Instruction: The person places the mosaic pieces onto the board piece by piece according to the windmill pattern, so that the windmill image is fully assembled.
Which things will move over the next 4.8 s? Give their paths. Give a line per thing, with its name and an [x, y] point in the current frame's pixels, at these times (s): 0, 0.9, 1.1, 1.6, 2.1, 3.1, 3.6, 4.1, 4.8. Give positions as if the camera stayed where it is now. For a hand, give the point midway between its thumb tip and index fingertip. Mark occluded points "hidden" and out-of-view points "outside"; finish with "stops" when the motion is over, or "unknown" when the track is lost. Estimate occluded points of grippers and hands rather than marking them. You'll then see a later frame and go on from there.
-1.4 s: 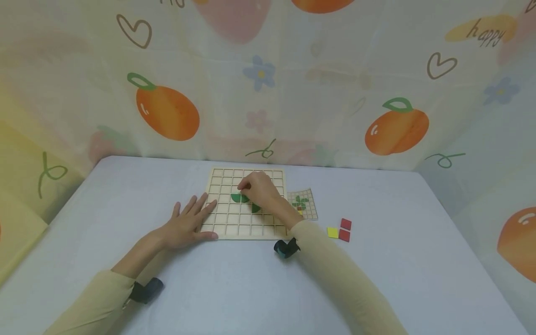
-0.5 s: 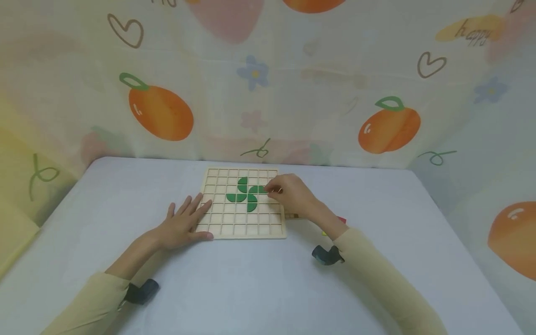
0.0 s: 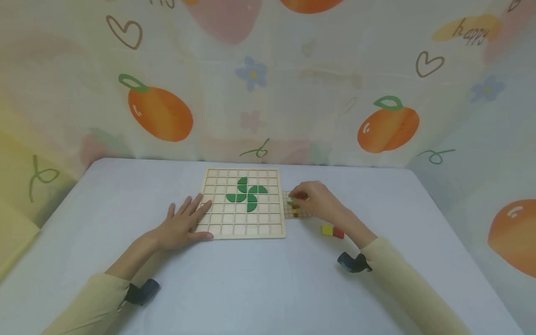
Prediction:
red square tile: [340, 222] [340, 222] [340, 222] [340, 222] [341, 220] [335, 217] [321, 209] [298, 205] [271, 203]
right hand: [286, 200] [317, 212] [322, 214] [330, 221] [330, 221] [328, 215] [313, 207] [291, 203] [265, 202]

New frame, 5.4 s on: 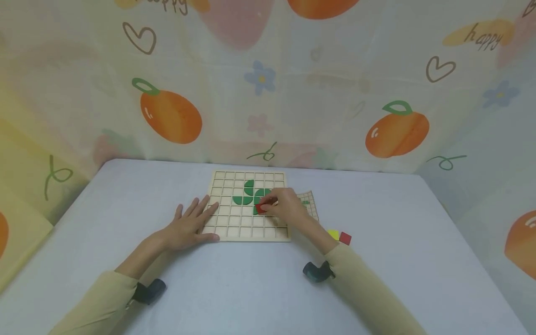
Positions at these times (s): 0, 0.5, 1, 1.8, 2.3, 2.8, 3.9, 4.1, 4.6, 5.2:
red square tile: [261, 208] [250, 209] stops
right hand: [256, 206] [245, 207] [243, 207] [249, 198] [266, 191] [284, 195] [314, 221] [320, 227] [323, 234] [325, 234]

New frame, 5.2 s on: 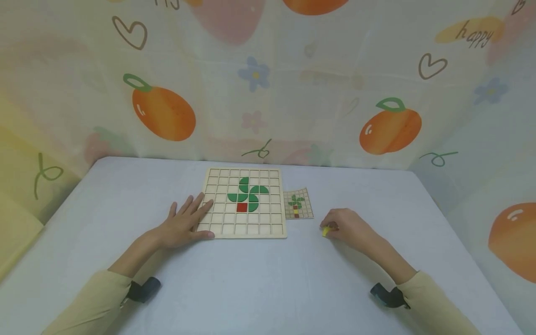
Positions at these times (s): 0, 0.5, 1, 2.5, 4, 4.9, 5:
yellow square tile: [326, 231] [324, 232] [300, 218] [248, 215] [241, 217] stops
right hand: [319, 231] [316, 229] [296, 219] [245, 212] [240, 212] [275, 213] [279, 213]

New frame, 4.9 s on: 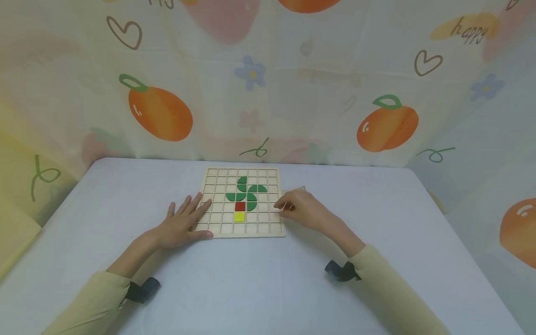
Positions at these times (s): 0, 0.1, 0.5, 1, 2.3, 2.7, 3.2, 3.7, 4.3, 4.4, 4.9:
red square tile: [337, 233] [337, 233] [337, 233] [337, 233] [337, 233] [338, 232] [333, 236] [310, 230] [278, 221] [272, 221] [252, 223]
right hand: [273, 212] [277, 212] [298, 217] [320, 224] [328, 233] [328, 234] [323, 235] [302, 230] [272, 221] [267, 221] [247, 222]

